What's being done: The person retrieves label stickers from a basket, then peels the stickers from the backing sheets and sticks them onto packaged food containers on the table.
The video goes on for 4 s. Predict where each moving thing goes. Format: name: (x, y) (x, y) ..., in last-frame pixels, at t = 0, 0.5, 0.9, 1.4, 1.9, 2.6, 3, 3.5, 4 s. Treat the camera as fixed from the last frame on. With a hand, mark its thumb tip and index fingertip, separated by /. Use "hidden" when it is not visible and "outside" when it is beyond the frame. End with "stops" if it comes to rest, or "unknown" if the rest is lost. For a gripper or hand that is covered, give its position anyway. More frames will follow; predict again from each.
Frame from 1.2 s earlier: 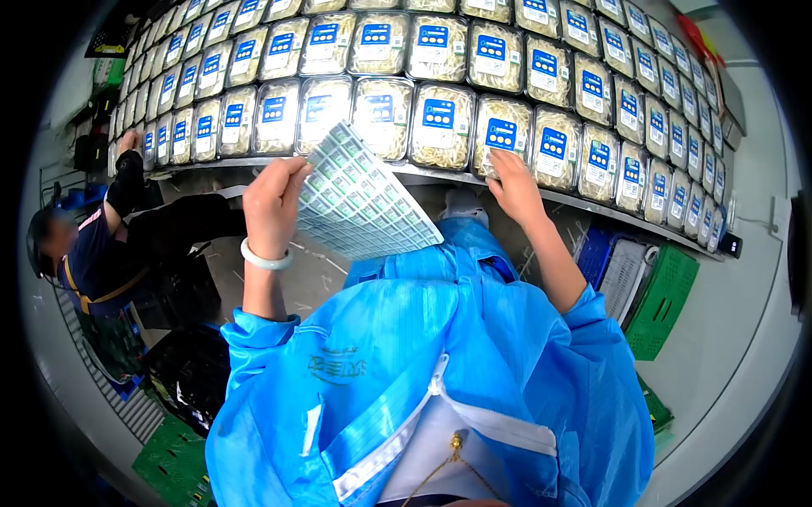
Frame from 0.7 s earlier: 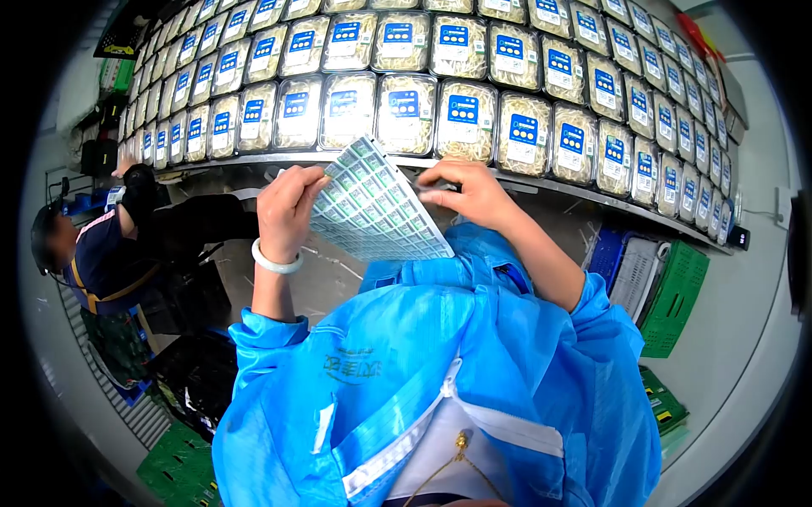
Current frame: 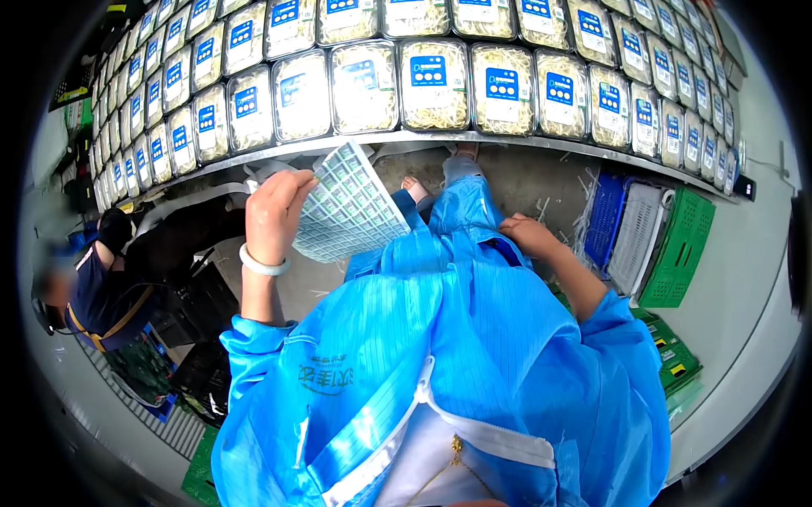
sheet of green label stickers: (345, 209) (376, 214) (364, 227) (380, 185) (403, 158) (405, 153) (398, 150) (386, 156) (369, 165)
small label sticker: hidden hidden hidden hidden (561, 79) (506, 63) (494, 60) stops
small label sticker: hidden hidden hidden hidden hidden hidden hidden (400, 118) (439, 59)
left hand: (312, 184)/(309, 178) (368, 189)/(364, 181) (355, 196)/(346, 192) (374, 152)/(366, 149) (377, 133)/(371, 133) (385, 139)/(376, 138) (378, 136)/(371, 134) (365, 138)/(357, 140) (338, 152)/(333, 155)
right hand: (509, 240)/(501, 238) (414, 191)/(403, 152) (390, 194)/(390, 173) (404, 158)/(396, 142) (561, 78)/(561, 81) (498, 69)/(508, 64) (422, 125)/(415, 109) (415, 122)/(415, 113) (438, 57)/(450, 47)

